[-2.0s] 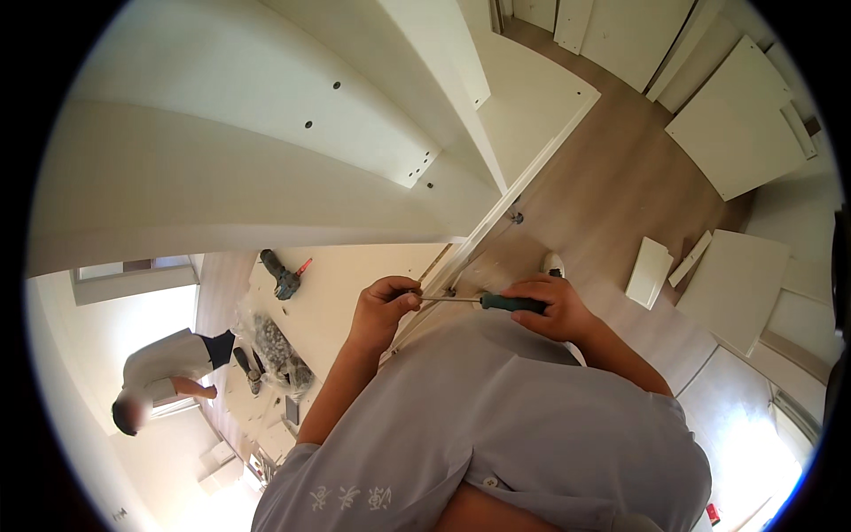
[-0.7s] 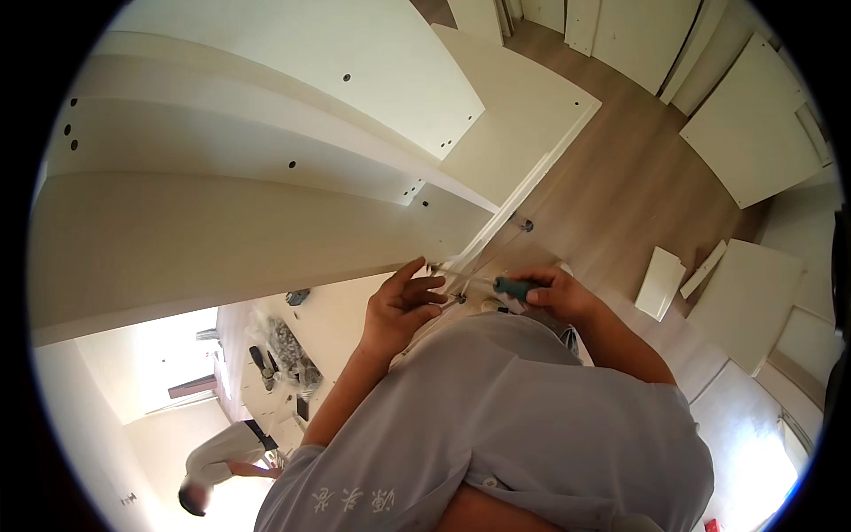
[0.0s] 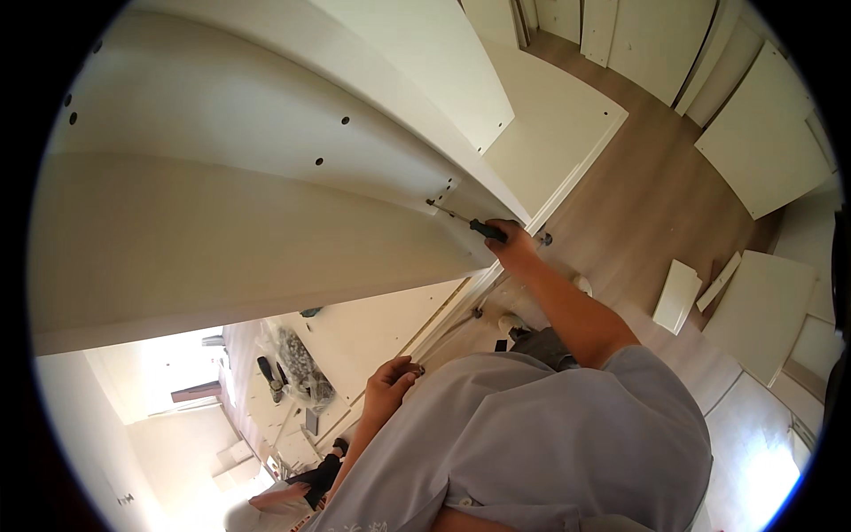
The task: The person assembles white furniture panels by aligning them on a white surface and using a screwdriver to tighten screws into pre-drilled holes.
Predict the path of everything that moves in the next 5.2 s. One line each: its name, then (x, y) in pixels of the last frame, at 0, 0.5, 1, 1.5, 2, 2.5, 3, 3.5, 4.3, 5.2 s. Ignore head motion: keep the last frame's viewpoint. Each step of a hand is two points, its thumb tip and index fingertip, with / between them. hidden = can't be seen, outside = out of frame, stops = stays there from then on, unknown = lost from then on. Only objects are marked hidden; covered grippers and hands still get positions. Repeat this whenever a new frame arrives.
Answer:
green-handled screwdriver: (475, 225) (471, 232) (469, 226) (467, 226) (635, 303) (648, 295) (576, 261) (564, 260) (503, 234) (486, 213)
small metal cam lock: hidden hidden hidden hidden hidden hidden (509, 253) (504, 266) (455, 199) (450, 181)
left hand: (412, 375)/(409, 359) (416, 371)/(417, 357) (419, 369)/(419, 357) (465, 343)/(465, 330) (491, 216)/(468, 210) (477, 215)/(474, 213) (494, 253)/(508, 253) (493, 264)/(509, 264) (450, 336)/(457, 332) (398, 370)/(404, 366)
right hand: (488, 242)/(489, 223) (482, 255)/(483, 234) (482, 234)/(482, 231) (476, 234)/(476, 242) (639, 314)/(638, 302) (653, 307)/(652, 295) (593, 274)/(584, 256) (585, 272)/(574, 252) (515, 257)/(517, 238) (493, 231)/(499, 214)

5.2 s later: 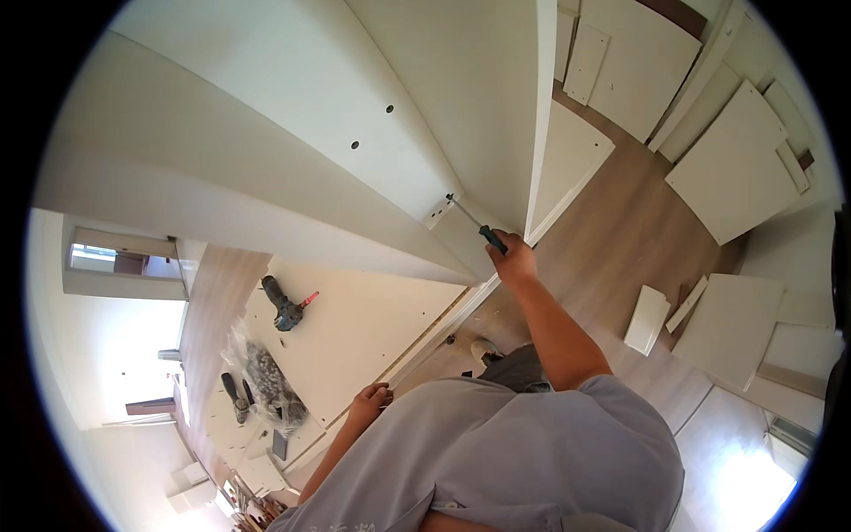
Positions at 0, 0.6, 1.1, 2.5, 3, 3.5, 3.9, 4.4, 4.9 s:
green-handled screwdriver: (483, 230) (473, 230) hidden hidden hidden (595, 252) (585, 245) (595, 250) (590, 232)
small metal cam lock: hidden hidden hidden hidden hidden hidden (540, 244) (551, 241) (564, 210)
left hand: (384, 389)/(388, 386) (388, 388)/(390, 385) (389, 398)/(390, 396) (286, 405)/(286, 404) (296, 388)/(294, 382) (490, 305)/(501, 302) (530, 252)/(541, 254) (539, 250)/(547, 248) (548, 220)/(558, 215)
right hand: (489, 248)/(495, 231) (485, 238)/(483, 243) (497, 223)/(495, 226) (649, 321)/(649, 317) (631, 299)/(624, 292) (608, 254)/(606, 250) (600, 246)/(594, 243) (609, 242)/(603, 254) (605, 230)/(592, 234)

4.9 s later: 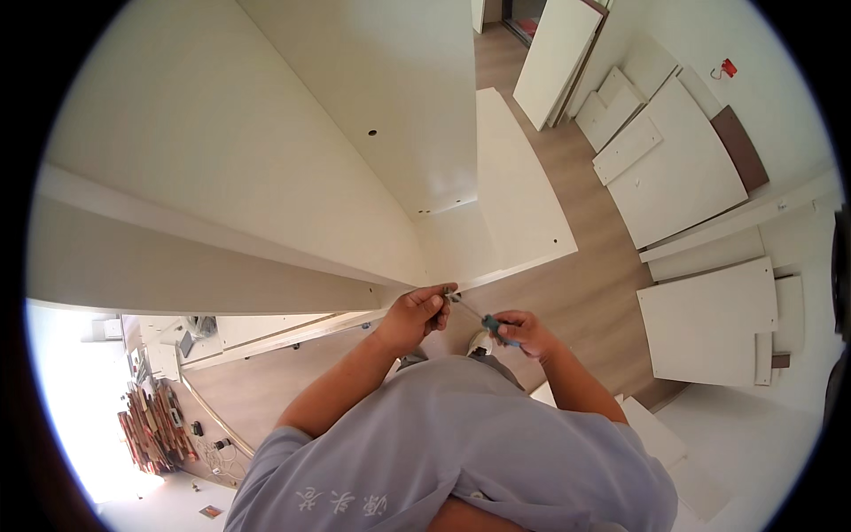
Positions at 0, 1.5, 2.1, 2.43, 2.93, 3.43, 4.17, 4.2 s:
green-handled screwdriver: (487, 321) (475, 236) (472, 329) (488, 342) (487, 343) (480, 299) (445, 254) (444, 252)
small metal cam lock: (453, 297) (458, 201) stops
small metal cam lock: hidden hidden hidden (438, 326) (444, 318) (440, 265) (431, 213) (430, 213)
left hand: (438, 297)/(454, 295) (372, 357)/(376, 355) (407, 326)/(414, 325) (435, 322)/(438, 320) (439, 320)/(441, 316) (429, 329)/(433, 312) (342, 365)/(348, 367) (340, 364)/(347, 365)
right hand: (499, 327)/(489, 322) (475, 239)/(472, 247) (480, 334)/(476, 331) (495, 350)/(492, 343) (494, 354)/(492, 347) (483, 312)/(485, 300) (443, 257)/(441, 265) (444, 257)/(442, 265)

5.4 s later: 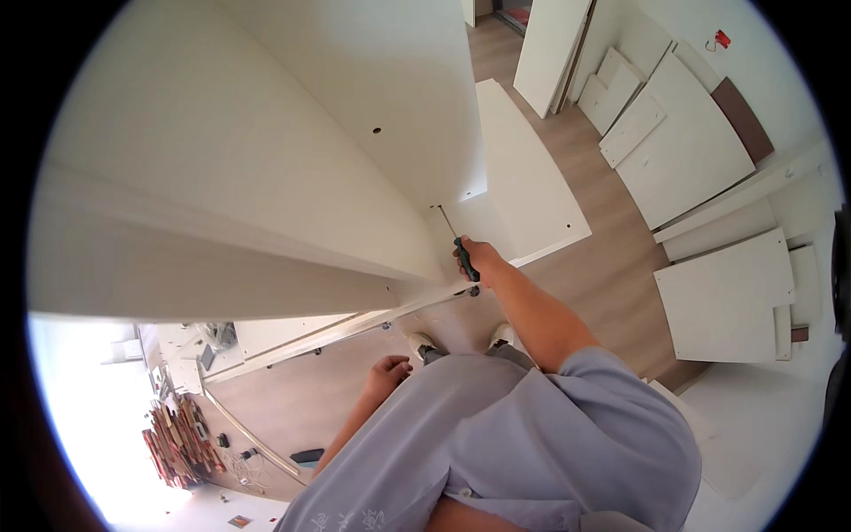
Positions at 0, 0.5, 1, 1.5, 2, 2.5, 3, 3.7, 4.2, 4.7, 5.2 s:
green-handled screwdriver: (457, 241) (495, 342) (500, 350) (503, 275) (483, 252) (480, 259) (477, 252) (515, 257) (545, 319) (569, 376) hidden
small metal cam lock: hidden (450, 329) (457, 337) (444, 282) (443, 268) (441, 271) hidden hidden hidden hidden hidden
left hand: (405, 362)/(408, 361) (443, 325)/(449, 322) (454, 342)/(454, 334) (441, 322)/(436, 308) (432, 286)/(421, 285) (432, 283)/(422, 283) (435, 275)/(423, 281) (371, 340)/(382, 333) (221, 336)/(220, 332) (234, 331)/(230, 328) (223, 336)/(223, 333)
right hand: (464, 237)/(457, 256) (497, 349)/(502, 344) (506, 363)/(514, 353) (509, 282)/(509, 270) (489, 256)/(493, 250) (481, 261)/(491, 260) (476, 252)/(494, 255) (508, 251)/(522, 260) (560, 326)/(572, 330) (565, 387)/(573, 384) (569, 367)/(570, 375)

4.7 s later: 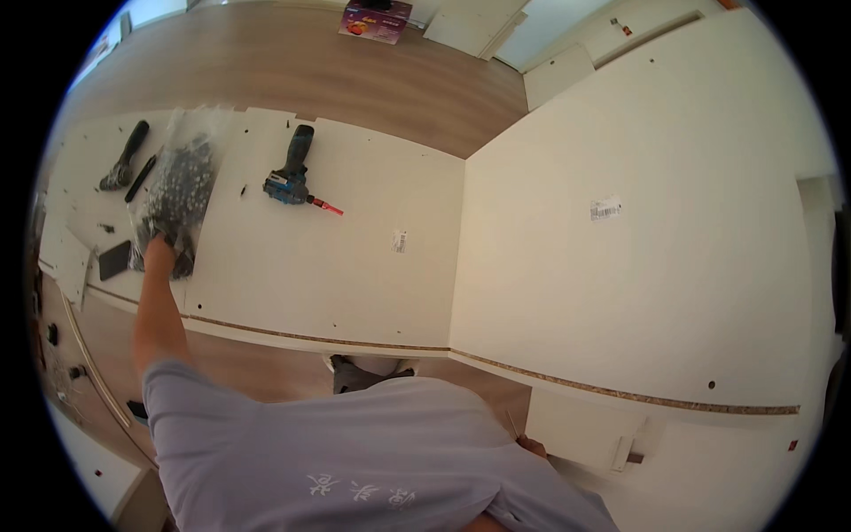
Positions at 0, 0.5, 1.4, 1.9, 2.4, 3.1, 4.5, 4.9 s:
green-handled screwdriver: (519, 436) hidden hidden (556, 387) (567, 367) (587, 300) (519, 194) (518, 191)
small metal cam lock: hidden hidden hidden hidden (552, 369) (571, 305) (503, 185) (502, 182)
handful of dark metal fittings: hidden (157, 244) (389, 375) (481, 417) (543, 380) hidden (530, 326) (530, 325)
left hand: (167, 245)/(160, 235) (153, 246)/(152, 240) (380, 365)/(391, 367) (483, 405)/(487, 407) (548, 363)/(547, 365) (572, 302)/(568, 305) (522, 308)/(527, 324) (522, 308)/(527, 324)
right hand: (516, 443)/(518, 442) (524, 430)/(517, 436) (558, 374)/(557, 379) (558, 394)/(557, 388) (572, 372)/(565, 364) (589, 305)/(592, 297) (525, 198)/(521, 198) (523, 193)/(523, 194)

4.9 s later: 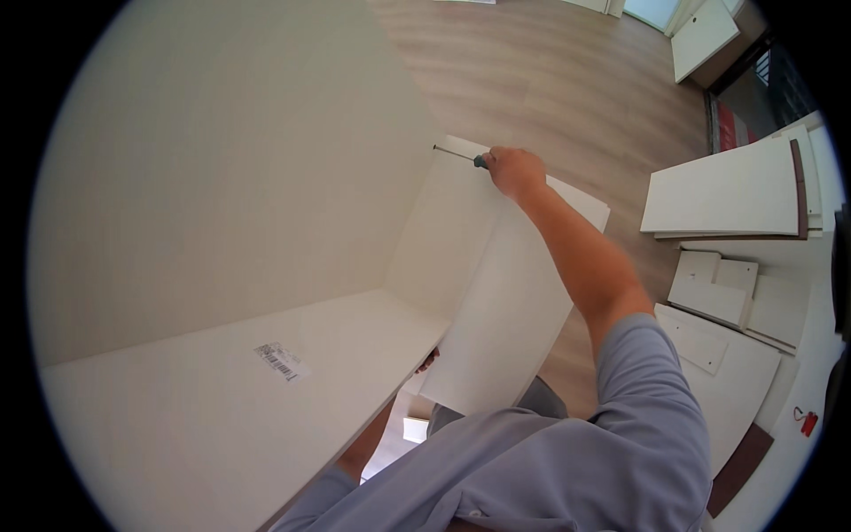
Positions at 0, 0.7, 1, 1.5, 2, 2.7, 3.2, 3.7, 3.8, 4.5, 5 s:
green-handled screwdriver: (477, 161) (491, 200) (538, 397) (412, 448) (393, 441) (402, 419) (326, 403) (261, 382) (255, 350) (258, 228) (258, 228)
handful of dark metal fittings: (429, 359) (426, 353) (428, 354) (382, 389) hidden hidden (297, 277) (281, 244) (280, 244) (264, 254) hidden
left hand: (433, 333)/(426, 356) (436, 328)/(428, 352) (439, 323)/(431, 348) (384, 379)/(389, 387) (325, 407)/(327, 404) (323, 334)/(331, 344) (291, 270)/(297, 276) (284, 235)/(283, 248) (282, 235)/(281, 248) (263, 242)/(269, 245) (277, 234)/(282, 228)
right hand: (482, 163)/(499, 166) (492, 202)/(498, 222) (541, 387)/(540, 397) (441, 432)/(455, 423) (423, 428)/(433, 419) (426, 400)/(426, 388) (342, 413)/(354, 402) (312, 397)/(323, 388) (305, 369)/(315, 359) (319, 351)/(330, 343) (382, 430)/(387, 428)

